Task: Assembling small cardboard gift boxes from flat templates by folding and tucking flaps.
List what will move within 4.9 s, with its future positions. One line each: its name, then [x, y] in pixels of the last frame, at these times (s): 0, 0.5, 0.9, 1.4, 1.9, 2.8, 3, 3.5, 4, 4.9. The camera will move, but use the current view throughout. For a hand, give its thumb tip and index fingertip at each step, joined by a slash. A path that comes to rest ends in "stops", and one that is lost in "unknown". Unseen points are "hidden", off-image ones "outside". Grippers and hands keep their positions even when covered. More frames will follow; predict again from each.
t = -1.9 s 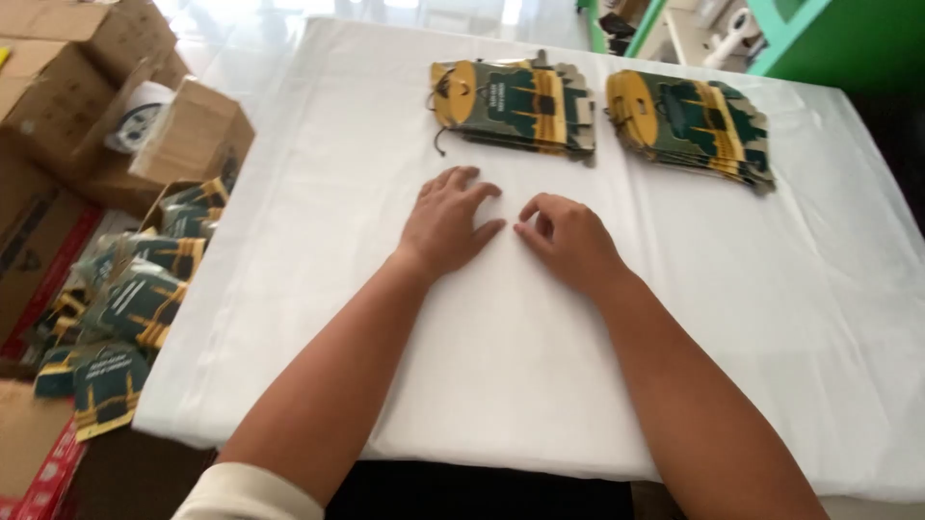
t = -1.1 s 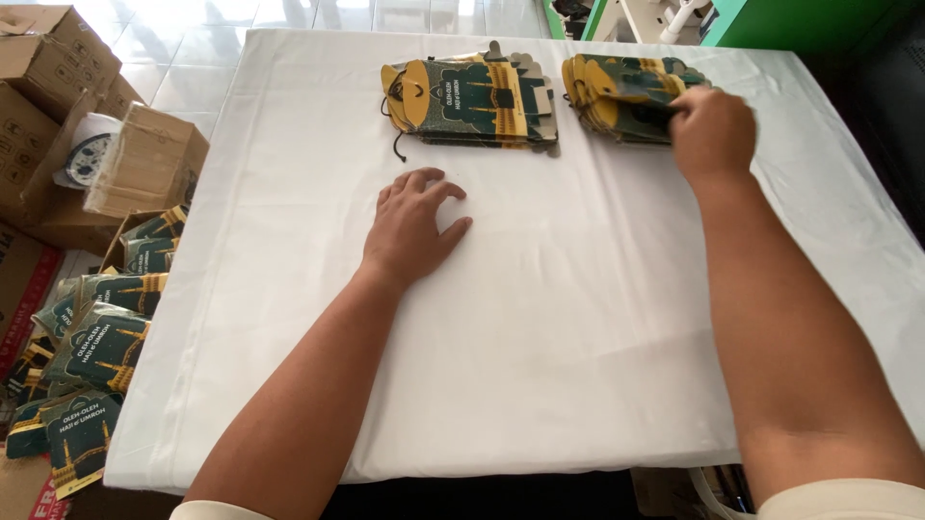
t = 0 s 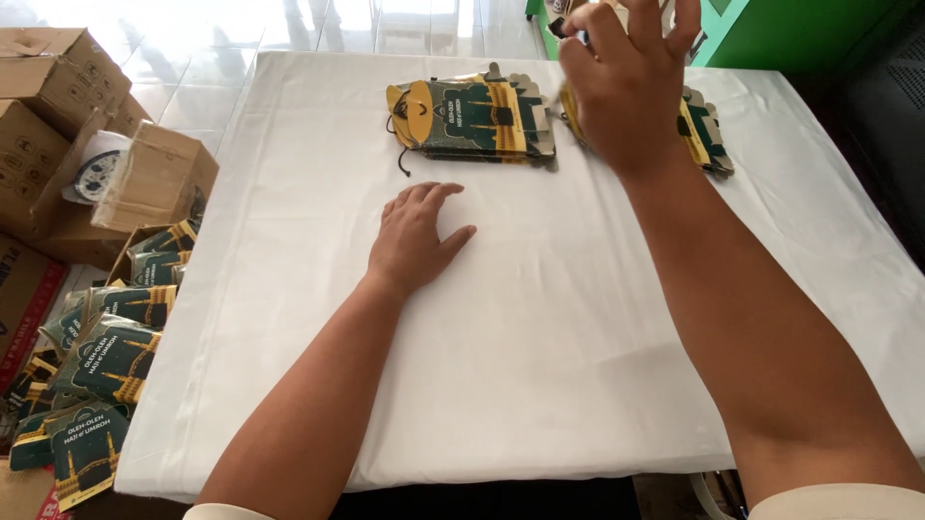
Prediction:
green and gold cardboard gift box: [624, 22] [450, 89] [483, 122] [497, 159] [512, 180] [513, 200] [506, 194] [503, 200] [491, 200] [511, 219]
left hand: [470, 229]/[460, 190] [473, 222]/[454, 155] [451, 198]/[443, 160] [473, 198]/[445, 179] [498, 240]/[472, 186] [474, 216]/[484, 192] [485, 218]/[487, 200] [469, 225]/[477, 206] [440, 192]/[450, 180] [509, 271]/[504, 214]
right hand: [598, 23]/[586, 66] [430, 179]/[439, 193] [537, 181]/[575, 130] [528, 188]/[593, 126] [535, 185]/[536, 150] [498, 218]/[503, 188] [488, 212]/[508, 194] [506, 210]/[501, 198] [528, 210]/[530, 192] [515, 274]/[550, 184]

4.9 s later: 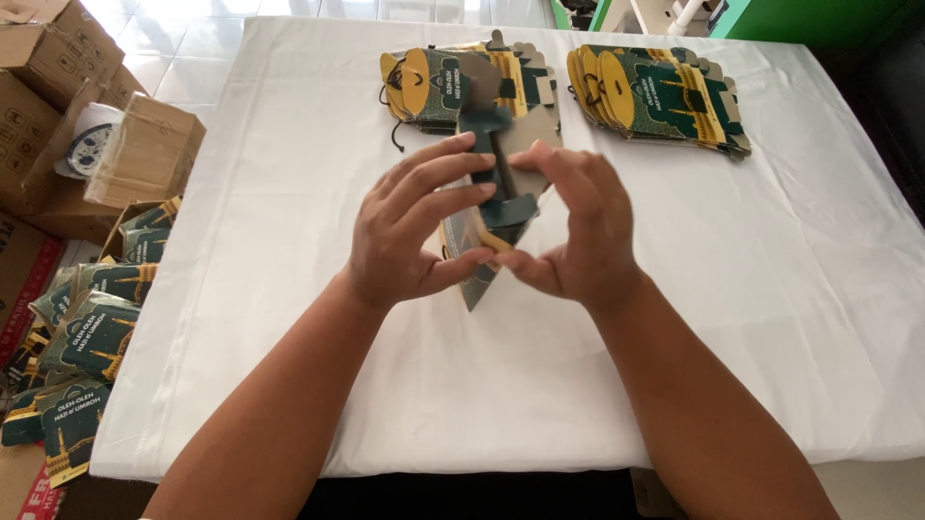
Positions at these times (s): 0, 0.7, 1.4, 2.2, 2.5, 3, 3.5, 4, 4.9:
green and gold cardboard gift box: [488, 195] [494, 192] [477, 179] [471, 162] [466, 165] [497, 152] [484, 174] [474, 172] [470, 162]
left hand: [493, 254]/[490, 191] [487, 249]/[478, 191] [475, 227]/[468, 210] [432, 212]/[376, 119] [427, 169]/[351, 89] [490, 207]/[480, 155] [469, 219]/[456, 200] [472, 216]/[453, 195] [486, 227]/[472, 213]
right hand: [499, 258]/[538, 158] [490, 232]/[533, 182] [492, 217]/[487, 202] [473, 228]/[520, 188] [524, 197]/[539, 158] [487, 207]/[485, 161] [492, 214]/[501, 203] [498, 208]/[490, 205] [493, 217]/[486, 210]

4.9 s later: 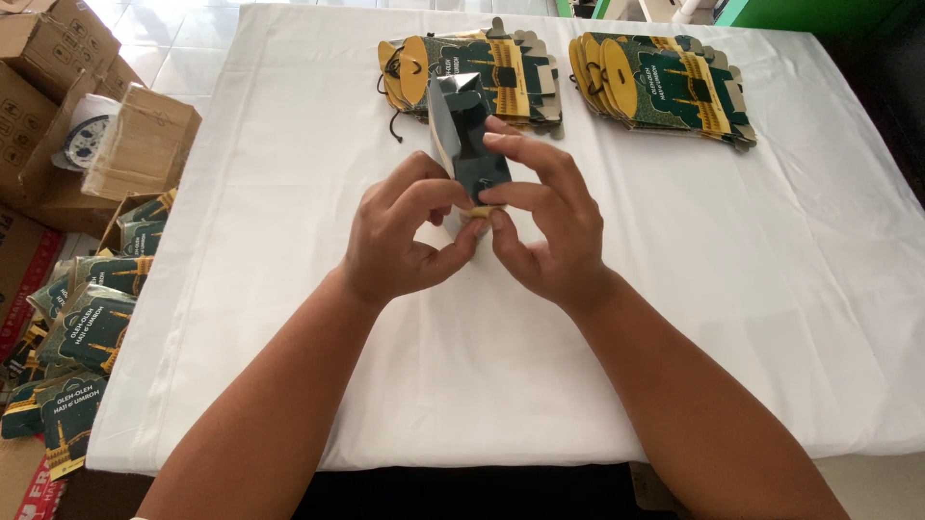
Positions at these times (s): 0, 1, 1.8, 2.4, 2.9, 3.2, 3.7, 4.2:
green and gold cardboard gift box: [468, 152] [497, 168] [501, 170] [490, 160] [477, 172] [469, 172] [454, 158] [467, 146]
left hand: [484, 219]/[470, 204] [457, 197]/[448, 176] [479, 210]/[432, 201] [462, 191]/[430, 171] [485, 205]/[488, 164] [488, 202]/[482, 185] [466, 185]/[462, 165] [450, 169]/[429, 140]
right hand: [491, 209]/[484, 201] [485, 183]/[485, 173] [501, 180]/[500, 186] [563, 165]/[515, 135] [505, 173]/[515, 166] [493, 183]/[488, 161] [485, 187]/[483, 158] [506, 173]/[517, 125]

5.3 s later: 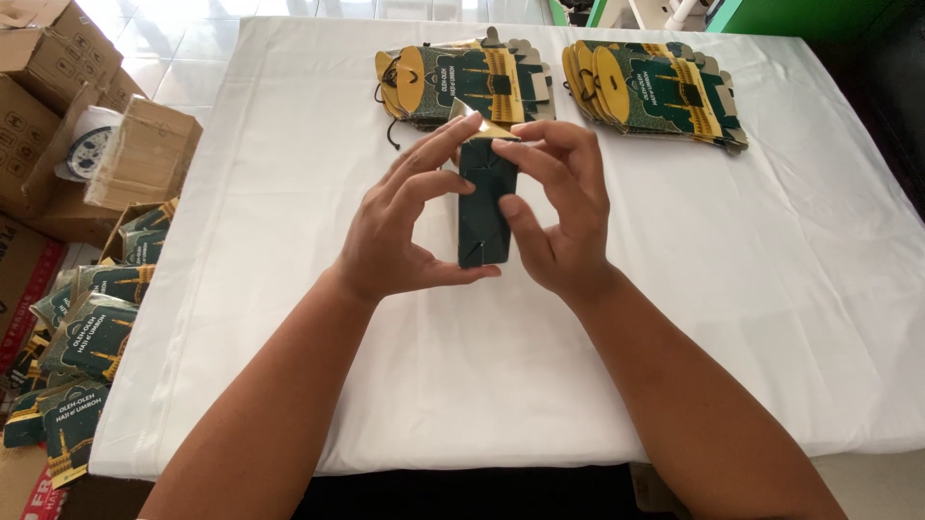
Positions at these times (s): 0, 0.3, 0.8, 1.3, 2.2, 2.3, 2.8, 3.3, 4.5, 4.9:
green and gold cardboard gift box: [486, 191] [488, 189] [487, 188] [487, 190] [464, 164] [463, 173] [474, 178] [456, 147] [453, 172] [486, 192]
left hand: [503, 276]/[469, 188] [505, 269]/[468, 188] [503, 265]/[460, 182] [505, 269]/[464, 187] [487, 225]/[390, 93] [472, 218]/[433, 132] [487, 226]/[446, 161] [448, 170]/[409, 122] [482, 211]/[409, 105] [498, 237]/[458, 139]
right hand: [510, 194]/[504, 149] [494, 188]/[513, 160] [500, 176]/[508, 156] [513, 177]/[507, 156] [488, 196]/[492, 141] [486, 202]/[490, 145] [505, 201]/[500, 162] [497, 209]/[527, 165] [535, 168]/[488, 149] [589, 145]/[560, 163]

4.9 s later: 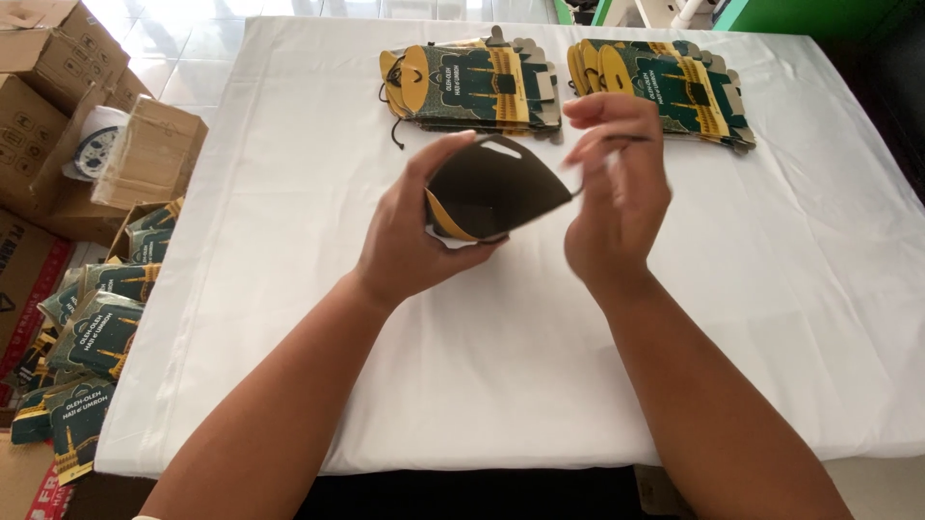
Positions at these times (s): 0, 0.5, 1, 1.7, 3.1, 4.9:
green and gold cardboard gift box: [491, 192] [478, 177] [478, 181] [478, 180] [467, 189] outside
left hand: [503, 237]/[463, 139] [503, 227]/[446, 124] [483, 205]/[450, 141] [462, 181]/[455, 155] [442, 169]/[426, 158] outside
right hand: [596, 146]/[566, 164] [517, 194]/[522, 155] [519, 163]/[515, 150] [513, 181]/[523, 137] [498, 179]/[509, 156] [472, 205]/[479, 132]

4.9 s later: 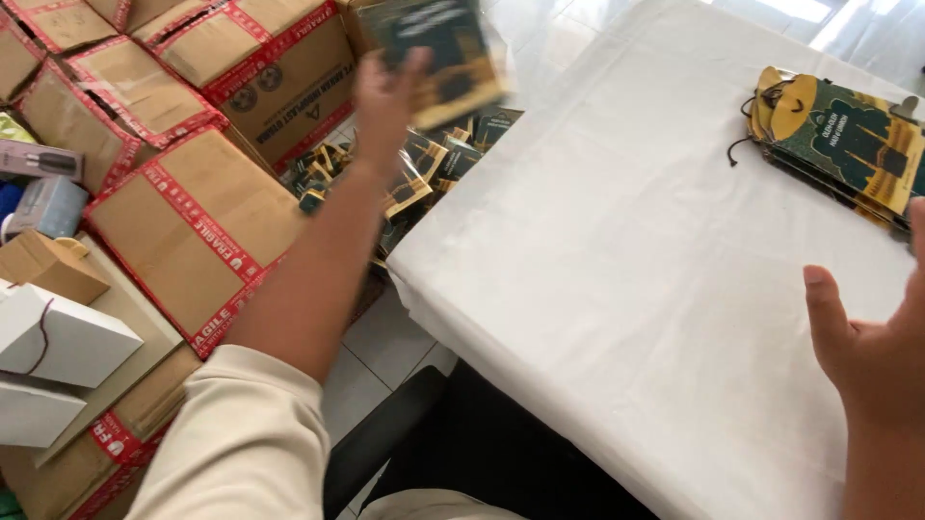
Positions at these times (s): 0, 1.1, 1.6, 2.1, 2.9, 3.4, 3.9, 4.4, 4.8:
left hand: [426, 55]/[413, 51] [789, 248]/[793, 218] [772, 257]/[780, 233] [778, 262]/[783, 233] [801, 174]/[810, 150] [813, 233]/[834, 215] [827, 299]/[892, 190] [863, 266]/[920, 233] [847, 219]/[864, 210]
right hand: [814, 266]/[900, 207] [800, 280]/[820, 274] outside outside [840, 267]/[840, 243] [908, 263]/outside [906, 281]/[883, 276] [889, 271]/[899, 253] outside/[907, 241]

